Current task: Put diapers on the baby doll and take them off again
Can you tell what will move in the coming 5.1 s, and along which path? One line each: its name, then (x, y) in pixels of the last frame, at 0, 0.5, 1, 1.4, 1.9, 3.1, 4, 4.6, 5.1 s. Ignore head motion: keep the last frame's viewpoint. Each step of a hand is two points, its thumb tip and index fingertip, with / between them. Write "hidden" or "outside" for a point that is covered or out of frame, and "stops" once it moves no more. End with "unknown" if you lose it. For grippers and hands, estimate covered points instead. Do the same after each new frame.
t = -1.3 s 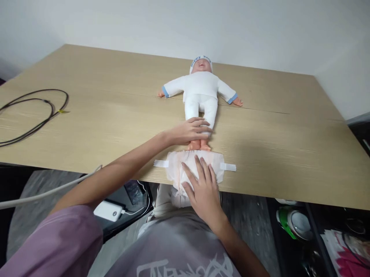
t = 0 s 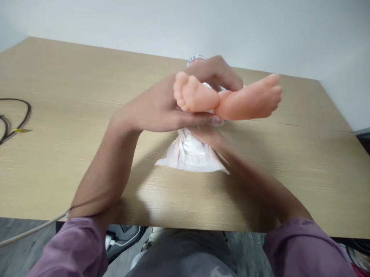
baby doll in white outfit: (214, 94) (202, 113) (201, 111) (198, 135) stops
white diaper with orange print: (198, 155) (201, 167) (201, 167) (201, 167) (198, 148) (199, 141) (200, 145) stops
left hand: (227, 121)/(238, 95) (211, 166)/(225, 151) (169, 159)/(183, 157) (174, 166)/(186, 152) (184, 139)/(182, 138) (189, 108)/(179, 125) (223, 147)/(221, 132) (223, 145)/(228, 118) (219, 144)/(225, 121)

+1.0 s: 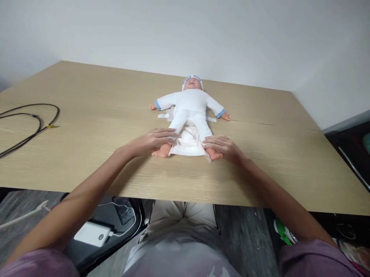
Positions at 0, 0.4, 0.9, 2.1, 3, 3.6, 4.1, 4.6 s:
baby doll in white outfit: (191, 110) (189, 129) stops
white diaper with orange print: (189, 138) (189, 138) (185, 129) (188, 129) (189, 135) stops
left hand: (166, 146)/(177, 145) (170, 150)/(179, 141) (177, 128)/(177, 130) (181, 108)/(174, 121) (209, 138)/(208, 127) (209, 136)/(211, 115) (206, 136)/(210, 118) (208, 138)/(209, 124)
right hand: (211, 149)/(203, 149) (214, 151)/(201, 145) (202, 133)/(201, 135) (208, 121)/(206, 129) (214, 132)/(221, 139) (208, 122)/(205, 125) (203, 127)/(209, 135) (213, 123)/(216, 133)

